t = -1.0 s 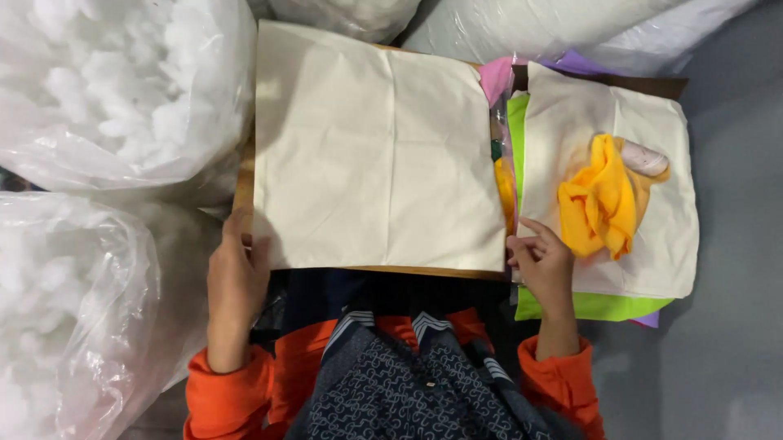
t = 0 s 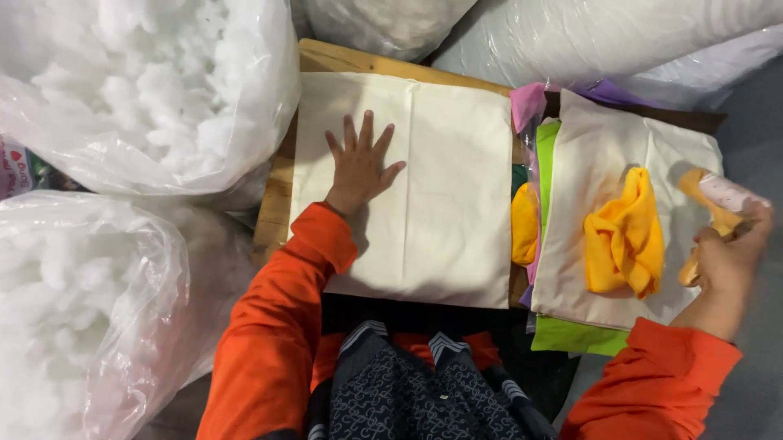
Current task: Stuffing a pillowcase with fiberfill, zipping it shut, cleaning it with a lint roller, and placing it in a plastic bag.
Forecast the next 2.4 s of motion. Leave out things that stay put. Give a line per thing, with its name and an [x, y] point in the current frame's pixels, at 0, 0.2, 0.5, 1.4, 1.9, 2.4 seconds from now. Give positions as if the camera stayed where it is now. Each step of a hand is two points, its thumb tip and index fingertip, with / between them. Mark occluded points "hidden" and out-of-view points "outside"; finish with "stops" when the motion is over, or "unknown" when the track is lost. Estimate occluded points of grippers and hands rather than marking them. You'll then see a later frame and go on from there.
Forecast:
lint roller with yellow handle: [718, 210] [749, 158] [506, 169] [457, 221] [327, 137] [459, 266]
cream pillowcase: [404, 189] [400, 169] stops
left hand: [406, 165]/[393, 123] [401, 140]/[390, 105] [377, 206]/[357, 166] [324, 210]/[306, 176] [282, 196]/[278, 170] [280, 199]/[290, 173]
right hand: [709, 232]/[754, 204] [732, 210]/[761, 200] [534, 205]/[539, 177] [476, 234]/[469, 222] [344, 155]/[344, 155] [475, 276]/[467, 263]

